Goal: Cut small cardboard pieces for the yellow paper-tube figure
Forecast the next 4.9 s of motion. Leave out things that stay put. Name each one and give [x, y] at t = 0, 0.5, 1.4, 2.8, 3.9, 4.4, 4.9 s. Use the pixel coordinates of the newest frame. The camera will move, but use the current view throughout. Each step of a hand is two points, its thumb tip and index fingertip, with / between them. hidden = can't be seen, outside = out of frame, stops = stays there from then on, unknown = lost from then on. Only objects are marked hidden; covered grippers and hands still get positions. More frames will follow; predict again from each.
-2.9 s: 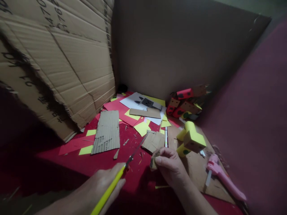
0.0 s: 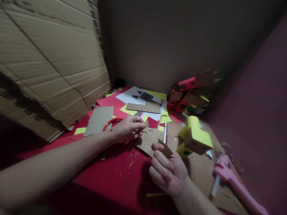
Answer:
small pointed cardboard piece: [165, 149] [156, 151] [145, 166] [165, 157] [152, 157] stops
small pointed cardboard piece: [144, 130] [145, 123] [146, 130] [147, 144] [139, 154] [144, 152] [144, 152]
white marker with green tip: [165, 133] [165, 133] [165, 133] [165, 133] [166, 130] [168, 132] [181, 154]
left hand: [147, 126]/[144, 126] [146, 126]/[144, 127] [148, 135]/[150, 129] [150, 144]/[153, 141] [144, 146]/[142, 149] [149, 137]/[153, 130] [157, 150]/[158, 152]
right hand: [157, 147]/[162, 151] [153, 142]/[151, 144] [134, 175]/[138, 165] [162, 153]/[161, 148] [163, 140]/[161, 136] [165, 150]/[159, 149] [174, 157]/[169, 150]

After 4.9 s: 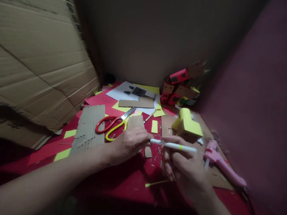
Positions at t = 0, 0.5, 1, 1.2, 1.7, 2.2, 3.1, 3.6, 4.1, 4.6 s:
white marker with green tip: [173, 146] [195, 179] [213, 156] [181, 157] [169, 150] [163, 150] [162, 151] [161, 150] [161, 150] [165, 150]
left hand: [151, 144]/[153, 145] [161, 160]/[154, 160] [144, 144]/[147, 146] [147, 163]/[147, 154] [146, 162]/[149, 152] [138, 161]/[149, 153] [140, 159]/[149, 153] [140, 159]/[149, 154] [141, 160]/[149, 152] [140, 158]/[149, 151]
right hand: [168, 149]/[163, 143] [172, 165]/[166, 172] [188, 161]/[188, 149] [159, 143]/[161, 140] [153, 145]/[155, 147] [152, 146]/[153, 148] [151, 146]/[153, 151] [151, 146]/[152, 150] [152, 146]/[152, 150] [155, 146]/[155, 149]

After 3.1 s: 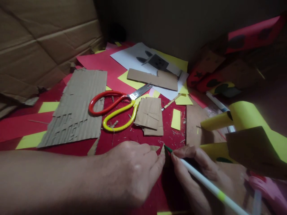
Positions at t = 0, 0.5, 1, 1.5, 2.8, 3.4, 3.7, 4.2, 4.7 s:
white marker with green tip: [208, 183] [206, 182] [205, 181] [214, 182] [207, 180] [209, 180] [210, 182] [208, 180] [215, 183]
right hand: [175, 154]/[176, 162] [175, 154]/[175, 161] [176, 154]/[175, 159] [180, 155]/[179, 158] [177, 154]/[176, 157] [176, 155]/[176, 159] [178, 157]/[178, 163] [176, 154]/[176, 160] [183, 156]/[184, 167]

